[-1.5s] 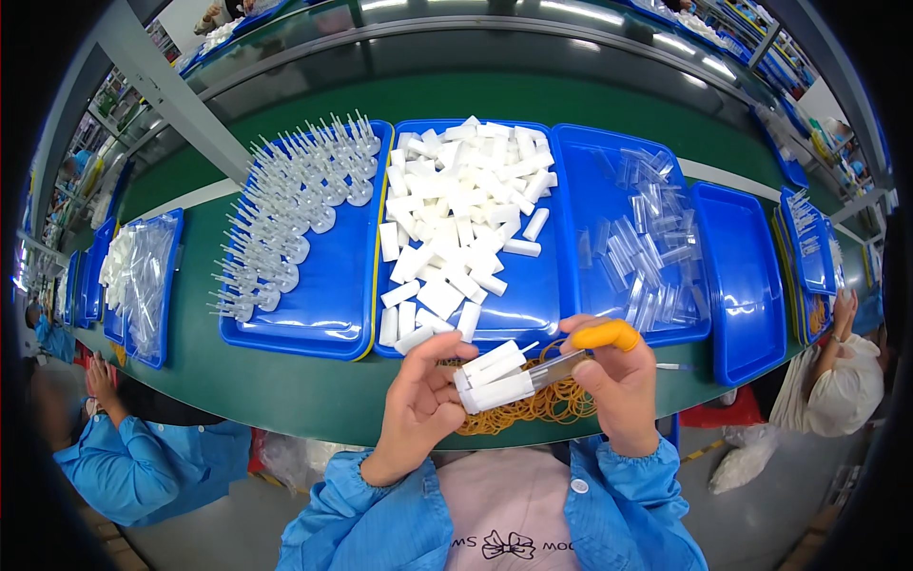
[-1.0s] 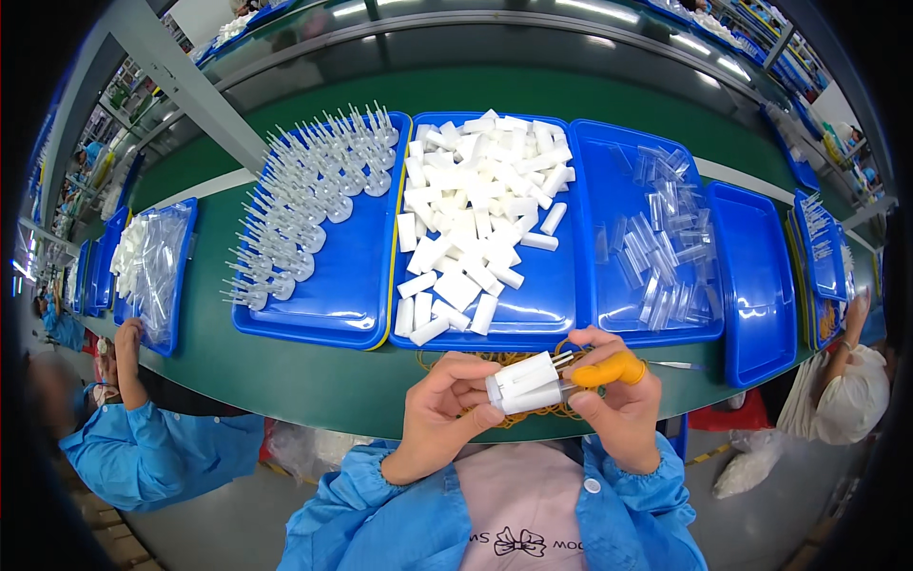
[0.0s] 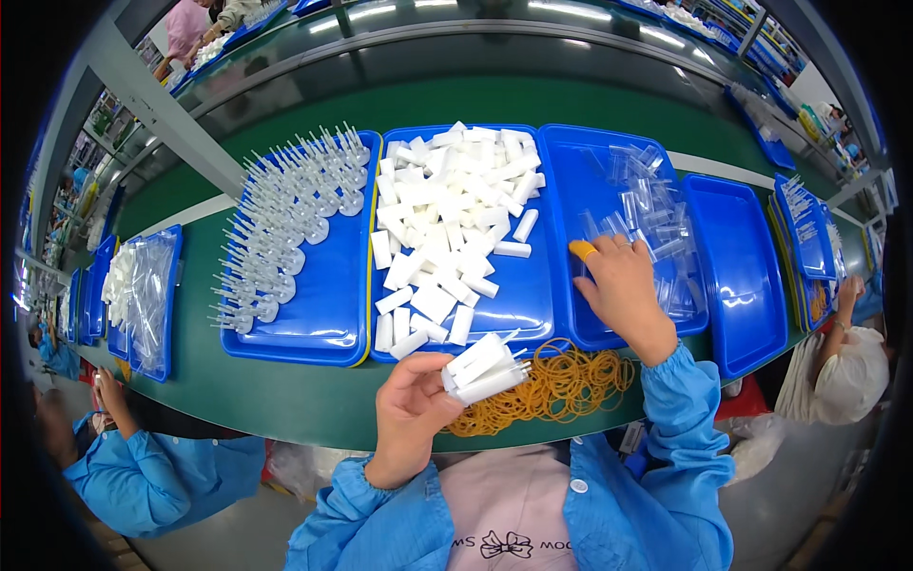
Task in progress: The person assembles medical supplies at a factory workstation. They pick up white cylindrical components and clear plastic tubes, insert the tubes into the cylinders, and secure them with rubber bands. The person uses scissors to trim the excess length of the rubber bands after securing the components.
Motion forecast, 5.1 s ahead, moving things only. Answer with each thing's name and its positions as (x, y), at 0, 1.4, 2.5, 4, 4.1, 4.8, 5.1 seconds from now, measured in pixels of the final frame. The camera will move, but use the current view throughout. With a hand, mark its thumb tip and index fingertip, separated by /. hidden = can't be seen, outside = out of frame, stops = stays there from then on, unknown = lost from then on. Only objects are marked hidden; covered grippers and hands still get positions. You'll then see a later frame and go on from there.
pronged plastic holder with white cylinders: (484, 371) (491, 372) (512, 383) (498, 361) (497, 361) (510, 368) (507, 356)
clear plastic tube: hidden (590, 323) (561, 343) (562, 351) (558, 351) (536, 376) (523, 367)
left hand: (460, 401)/(447, 360) (476, 405)/(462, 348) (491, 417)/(496, 370) (476, 399)/(459, 349) (477, 401)/(460, 352) (494, 407)/(477, 362) (489, 389)/(473, 347)
right hand: (583, 278)/(581, 250) (593, 326)/(583, 302) (559, 357)/(576, 319) (571, 356)/(588, 333) (570, 359)/(586, 335) (542, 379)/(553, 348) (545, 360)/(548, 333)

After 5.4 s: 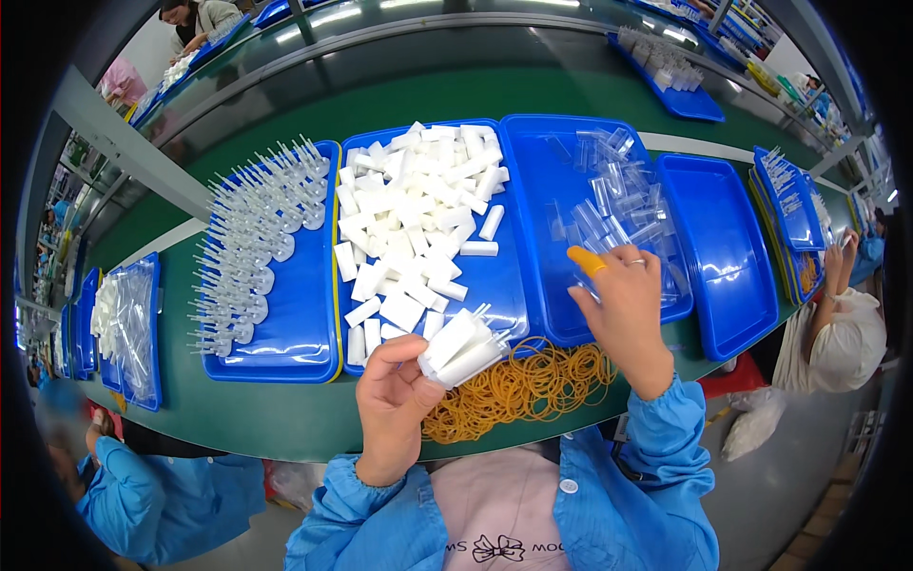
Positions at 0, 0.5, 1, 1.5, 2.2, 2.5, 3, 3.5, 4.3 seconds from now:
pronged plastic holder with white cylinders: (462, 350) (478, 368) (481, 371) (495, 375) (508, 381) (509, 382) (486, 363) (479, 374) (457, 356)
clear plastic tube: hidden (553, 307) (526, 337) (543, 337) (543, 355) (554, 364) (542, 352) (528, 372) hidden
left hand: (443, 385)/(422, 347) (454, 404)/(437, 362) (470, 408)/(448, 354) (483, 412)/(477, 358) (493, 419)/(498, 377) (492, 418)/(500, 377) (471, 400)/(456, 354) (463, 409)/(448, 358) (444, 396)/(422, 349)
right hand: (579, 292)/(577, 265) (573, 306)/(564, 264) (552, 331)/(536, 296) (571, 334)/(556, 275) (564, 358)/(550, 301) (574, 372)/(575, 313) (568, 355)/(557, 315) (544, 380)/(548, 353) (585, 283)/(596, 240)

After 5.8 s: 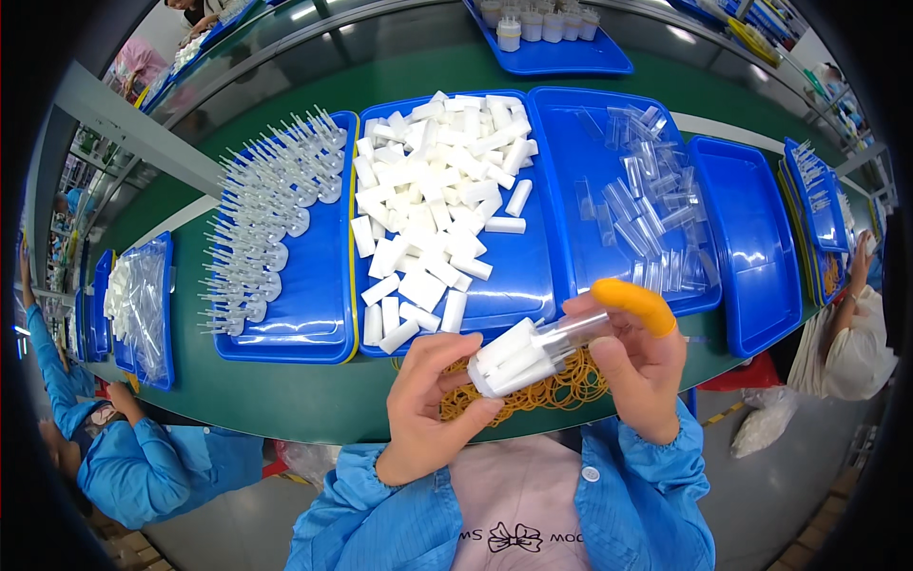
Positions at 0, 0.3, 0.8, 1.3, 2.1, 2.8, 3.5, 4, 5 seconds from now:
pronged plastic holder with white cylinders: (511, 360) (514, 365) (501, 352) (509, 365) (515, 381) (506, 352) (516, 370) (522, 372) (542, 378)
clear plastic tube: (575, 333) (568, 341) (566, 350) (550, 369) (529, 396) hidden hidden hidden hidden
clear plastic tube: hidden hidden hidden hidden hidden (610, 223) (602, 331) (589, 341) (590, 360)
left hand: (500, 404)/(477, 342) (500, 408)/(501, 353) (494, 394)/(476, 334) (482, 395)/(475, 345) (488, 413)/(477, 364) (474, 385)/(469, 343) (496, 414)/(476, 371) (502, 415)/(483, 374) (528, 425)/(508, 330)
right hand: (599, 345)/(597, 286) (592, 352)/(585, 301) (585, 365)/(584, 325) (571, 372)/(576, 349) (551, 399)/(559, 377) (617, 233)/(619, 211) (619, 325)/(615, 275) (601, 341)/(613, 283) (591, 378)/(602, 331)

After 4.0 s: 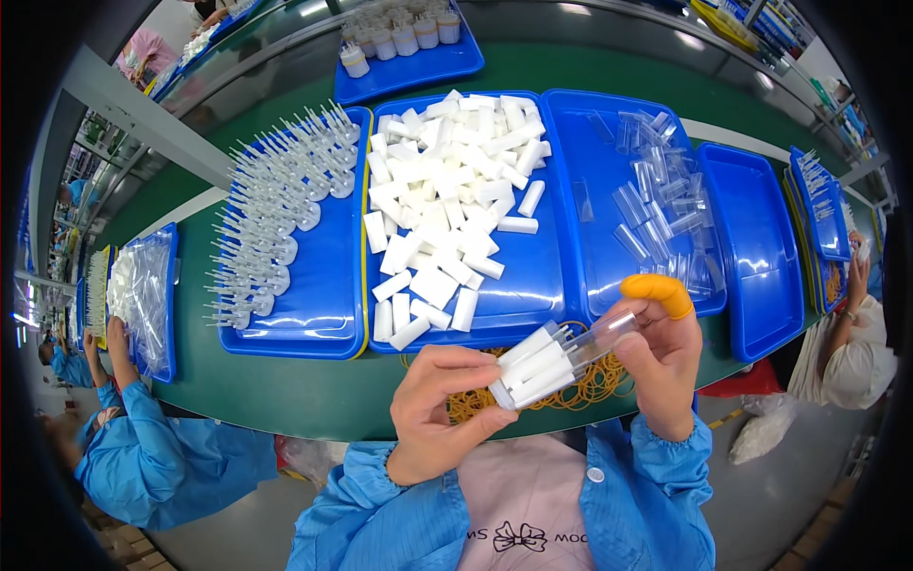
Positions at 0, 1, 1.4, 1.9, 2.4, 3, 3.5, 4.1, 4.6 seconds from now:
pronged plastic holder with white cylinders: (534, 370) (553, 376) (549, 394) (532, 433) (425, 367) (523, 400) (475, 390) (450, 401) (437, 375)
clear plastic tube: (601, 340) (602, 359) hidden hidden hidden hidden hidden hidden hidden
yellow rubber band: hidden hidden hidden hidden (569, 337) (555, 384) (493, 413) (475, 408) (443, 379)
left hand: (512, 413)/(495, 371) (538, 423)/(521, 328) (542, 406)/(574, 361) (516, 424)/(562, 381) (448, 372)/(459, 331) (550, 430)/(545, 364) (518, 407)/(507, 372) (476, 388)/(438, 340) (450, 390)/(443, 307)
right hand: (613, 340)/(625, 283) (603, 376)/(614, 330) (562, 444)/(568, 347) (522, 470)/(506, 401) (595, 332)/(599, 312) (568, 373)/(572, 361) (535, 452)/(531, 433) (534, 422)/(495, 339) (610, 374)/(617, 347)

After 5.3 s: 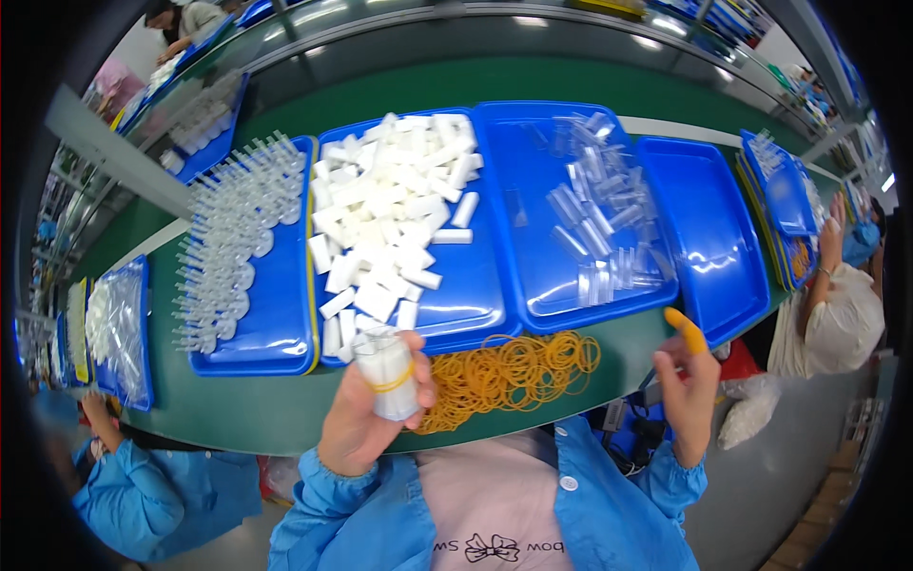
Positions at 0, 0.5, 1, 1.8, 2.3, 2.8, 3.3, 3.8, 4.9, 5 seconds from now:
pronged plastic holder with white cylinders: (388, 375) (427, 374) (459, 388) (457, 392) (451, 387) (442, 389) (453, 391) (452, 394) (466, 409) (465, 408)
yellow rubber band: (391, 381) (430, 384) (446, 391) (445, 394) (442, 394) (442, 394) (453, 396) (452, 403) (465, 418) (464, 417)
metal tweezers: (651, 375) (688, 335) (548, 320) (553, 319) (529, 316) (561, 307) (542, 306) (522, 307) (581, 345) (601, 345)
left hand: (341, 382)/(413, 336) (403, 375)/(450, 331) (472, 411)/(468, 352) (471, 418)/(475, 361) (457, 403)/(473, 357) (410, 372)/(482, 364) (421, 365)/(480, 354) (426, 377)/(479, 357) (435, 377)/(499, 386) (432, 373)/(499, 384)
right hand: (660, 354)/(669, 329) (673, 330)/(657, 326) (522, 340)/(502, 341) (528, 336)/(509, 342) (496, 342)/(482, 348) (545, 315)/(521, 317) (521, 325)/(503, 331) (501, 328)/(485, 337) (521, 372)/(510, 366) (539, 370)/(527, 362)

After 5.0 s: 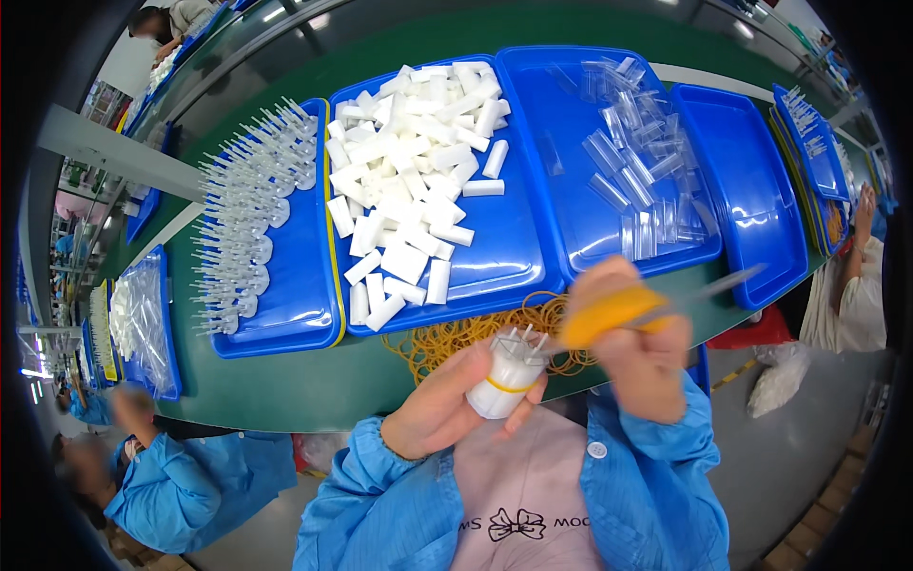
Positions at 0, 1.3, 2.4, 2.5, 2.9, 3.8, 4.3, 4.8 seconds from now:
pronged plastic holder with white cylinders: (506, 375) (497, 354) (499, 354) (486, 356) (482, 347) (520, 356) (524, 358) (524, 370)
yellow rubber band: (505, 385) (497, 364) (498, 363) (486, 365) (482, 348) (520, 351) (524, 360) (525, 378)
metal tweezers: (663, 305) (734, 311) (680, 274) (714, 284) (691, 284) (684, 282) stops
left hand: (470, 338)/(543, 347) (521, 379)/(520, 313) (520, 382)/(523, 315) (503, 378)/(515, 310) (459, 362)/(501, 300) (500, 361)/(537, 331) (517, 372)/(532, 317) (519, 384)/(526, 312)
right hand: (591, 333)/(576, 324) (710, 308)/(690, 300) (644, 281)/(628, 276) (680, 276)/(676, 263) (716, 293)/(716, 274) (524, 404)/(534, 319) (532, 397)/(539, 327) (535, 398)/(539, 336)

